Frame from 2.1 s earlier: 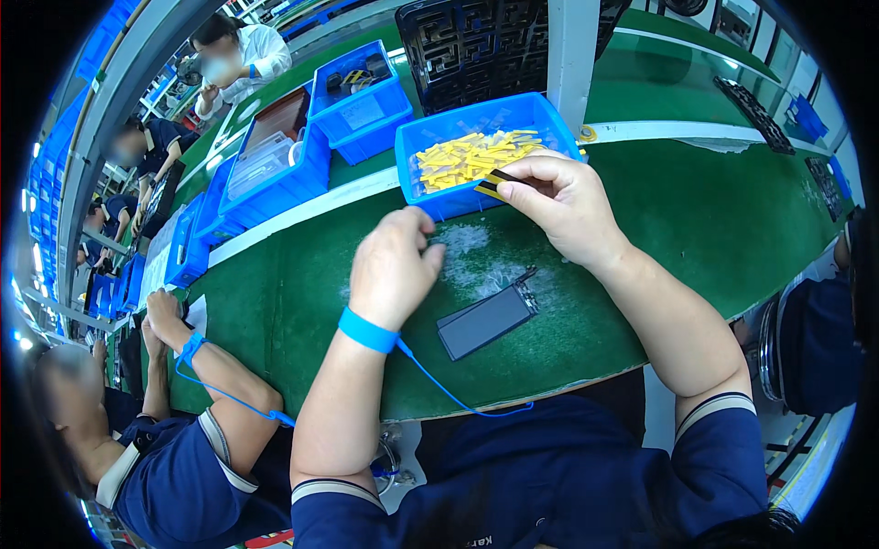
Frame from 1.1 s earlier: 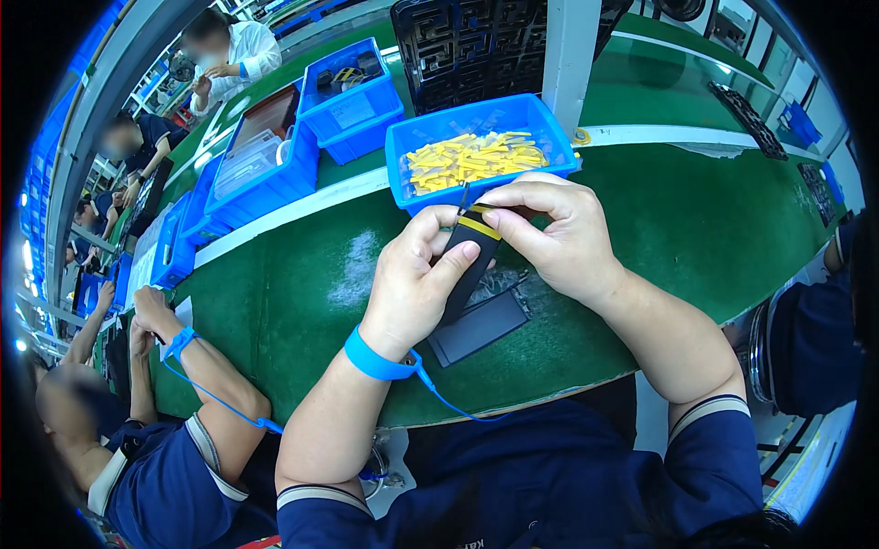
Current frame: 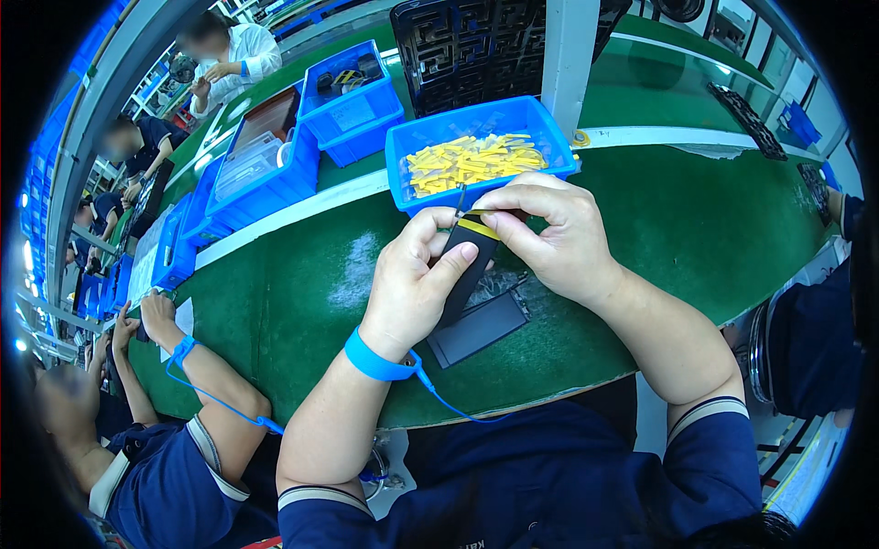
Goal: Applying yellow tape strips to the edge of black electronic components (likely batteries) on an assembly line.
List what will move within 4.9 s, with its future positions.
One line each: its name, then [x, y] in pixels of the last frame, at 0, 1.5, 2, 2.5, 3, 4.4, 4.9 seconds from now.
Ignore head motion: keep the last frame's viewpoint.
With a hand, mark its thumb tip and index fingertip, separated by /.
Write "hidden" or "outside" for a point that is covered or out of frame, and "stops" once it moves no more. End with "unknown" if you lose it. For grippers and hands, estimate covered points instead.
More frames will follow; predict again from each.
black battery with flex cable: [466, 266] [463, 264] [468, 264] [459, 252] [471, 262] [329, 273] [329, 273]
sheet of yellow and black tape strips: [481, 221] [487, 216] [499, 196] [468, 229] [471, 219] [468, 245] [483, 202]
left hand: [466, 248]/[462, 223] [468, 242]/[459, 220] [470, 238]/[467, 221] [457, 234]/[445, 204] [467, 240]/[460, 217] [452, 247]/[453, 224] [448, 264]/[433, 247]
right hand: [496, 220]/[481, 206] [487, 230]/[485, 217] [507, 202]/[508, 189] [488, 242]/[488, 227] [496, 227]/[497, 211] [476, 240]/[479, 232] [495, 206]/[494, 195]

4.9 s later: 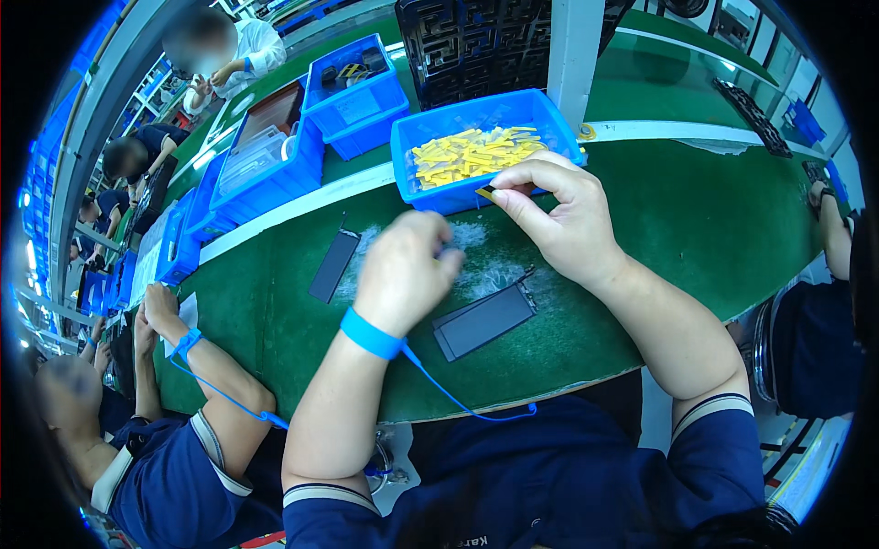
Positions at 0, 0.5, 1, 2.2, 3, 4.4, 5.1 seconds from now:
black battery with flex cable: [485, 321] [473, 265] [472, 258] [465, 255] [467, 253] [345, 250] [331, 265]
sheet of yellow and black tape strips: [489, 194] [489, 208] [490, 217] [471, 206] [469, 204] [471, 225] hidden
left hand: [454, 257]/[438, 239] [477, 254]/[467, 244] [475, 240]/[471, 214] [465, 230]/[458, 209] [467, 226]/[455, 200] [341, 219]/[335, 213] [417, 237]/[413, 233]
right hand: [501, 198]/[500, 186] [499, 201]/[496, 191] [499, 209]/[492, 200] [494, 216]/[496, 203] [491, 219]/[496, 210] [490, 233]/[496, 231] [583, 115]/[586, 118]

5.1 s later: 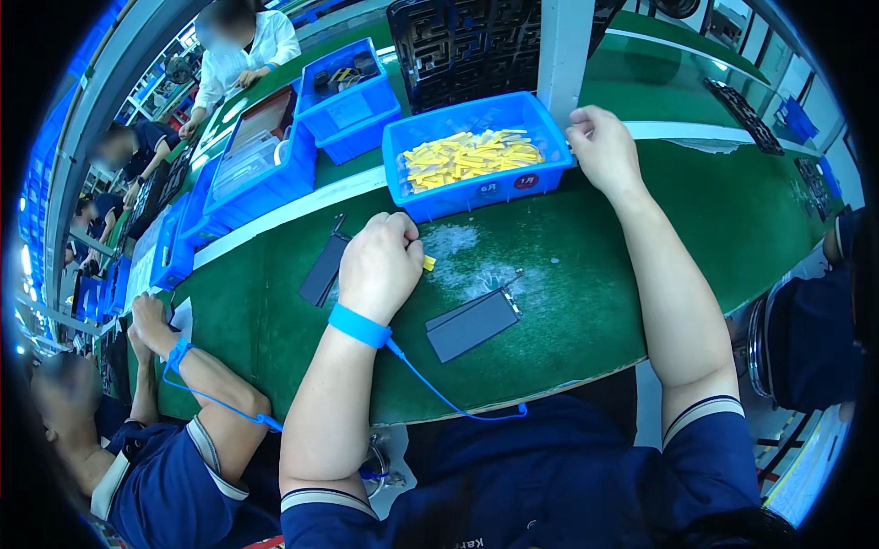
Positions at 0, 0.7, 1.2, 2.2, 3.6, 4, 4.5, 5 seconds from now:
black battery with flex cable: [472, 327] [472, 327] [472, 327] [474, 295] [461, 264] [463, 257] [459, 240] [461, 254]
sheet of yellow and black tape strips: hidden [571, 139] [467, 203] [484, 197] [481, 212] [490, 193] [467, 212] [464, 212]
left hand: [409, 241]/[406, 237] [426, 232]/[420, 229] [454, 222]/[442, 199] [478, 297]/[469, 274] [463, 237]/[454, 216] [459, 234]/[452, 215] [456, 229]/[445, 204] [459, 234]/[454, 210]
right hand: [573, 118]/[576, 121] [577, 132]/[583, 135] [478, 205]/[473, 197] [489, 196]/[485, 182] [484, 224]/[486, 213] [501, 206]/[496, 196] [487, 226]/[485, 208] [490, 217]/[492, 205]

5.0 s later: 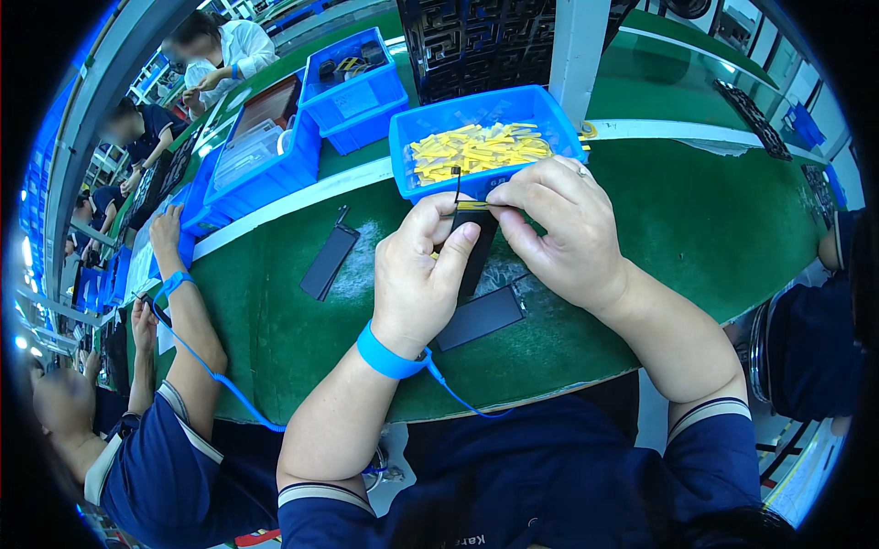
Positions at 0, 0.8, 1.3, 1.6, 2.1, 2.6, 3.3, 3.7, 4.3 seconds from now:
black battery with flex cable: [472, 250] [342, 243] [327, 260] stops
black battery with flex cable: [481, 317] [481, 317] [481, 317] [481, 317] [487, 287] [471, 255] [476, 263] [470, 257] [469, 255]
sheet of yellow and black tape strips: [475, 206] [477, 214] [474, 234] [491, 196] [488, 198] [488, 216] [482, 212] [472, 206] [473, 206]
left hand: [469, 228]/[463, 203] [332, 220]/[323, 210] [458, 234]/[458, 212] [411, 240]/[408, 222] [498, 297]/[489, 272] [469, 235]/[473, 215] [478, 241]/[468, 217] [469, 225]/[462, 208] [471, 229]/[461, 208]
right hand: [502, 212]/[505, 200] [493, 230]/[500, 218] [486, 224]/[489, 214] [504, 195]/[502, 186] [506, 200]/[503, 188] [497, 208]/[492, 201] [492, 220]/[498, 211] [494, 215]/[500, 203] [486, 221]/[491, 210]

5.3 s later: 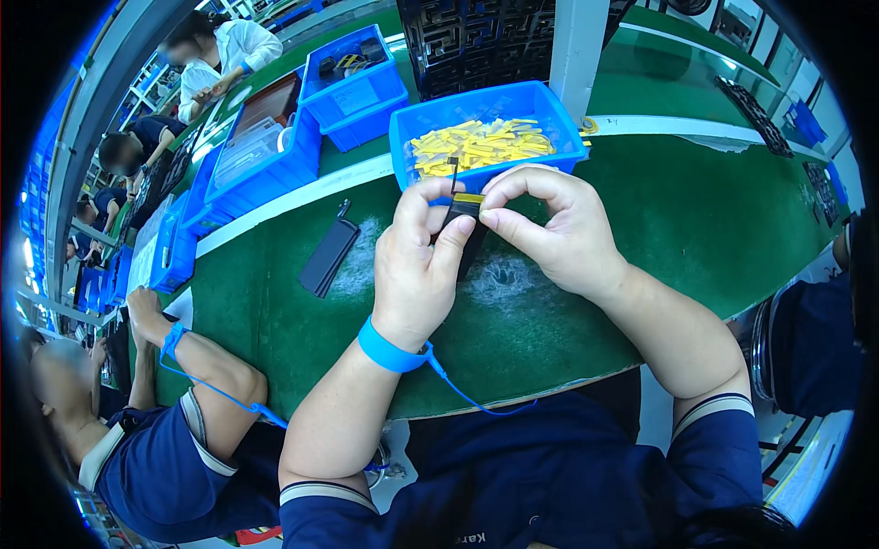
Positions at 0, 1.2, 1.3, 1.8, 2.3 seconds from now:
black battery with flex cable: [466, 239] [336, 241] [335, 246] [320, 256] [320, 256]
sheet of yellow and black tape strips: [468, 200] [470, 220] [469, 219] [454, 233] hidden
left hand: [468, 220]/[454, 192] [327, 204]/[325, 201] [324, 206]/[317, 200] [437, 226]/[437, 220] [399, 206]/[396, 196]
right hand: [493, 220]/[495, 209] [492, 229]/[498, 226] [488, 228]/[495, 223] [477, 229]/[483, 230] [500, 190]/[505, 189]

